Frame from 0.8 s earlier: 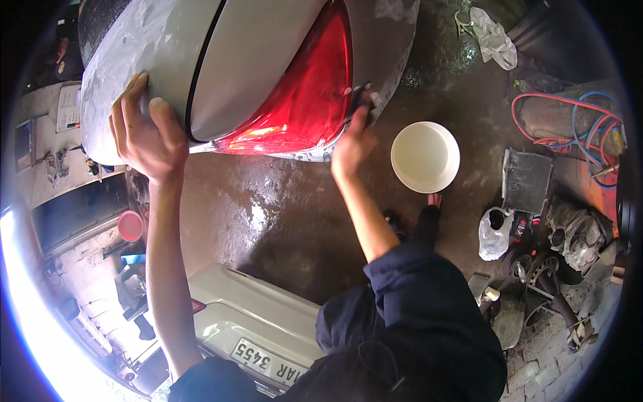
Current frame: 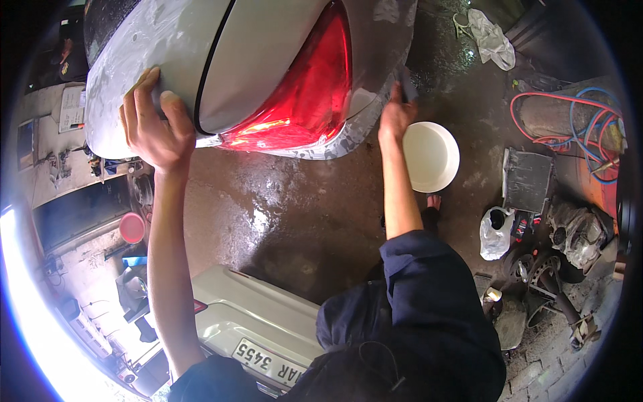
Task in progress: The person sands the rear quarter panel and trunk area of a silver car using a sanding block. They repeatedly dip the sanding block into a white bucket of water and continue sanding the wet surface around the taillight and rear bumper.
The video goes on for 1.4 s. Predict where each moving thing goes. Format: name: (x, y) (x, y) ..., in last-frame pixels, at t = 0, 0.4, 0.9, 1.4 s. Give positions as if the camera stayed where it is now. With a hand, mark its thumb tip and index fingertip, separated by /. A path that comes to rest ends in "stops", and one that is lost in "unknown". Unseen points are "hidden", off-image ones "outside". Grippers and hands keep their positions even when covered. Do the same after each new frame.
dark sanding block: (406, 84) (383, 85) (353, 113) (357, 114)
right hand: (394, 81)/(400, 77) (370, 91)/(379, 81) (344, 116)/(355, 104) (357, 109)/(358, 101)

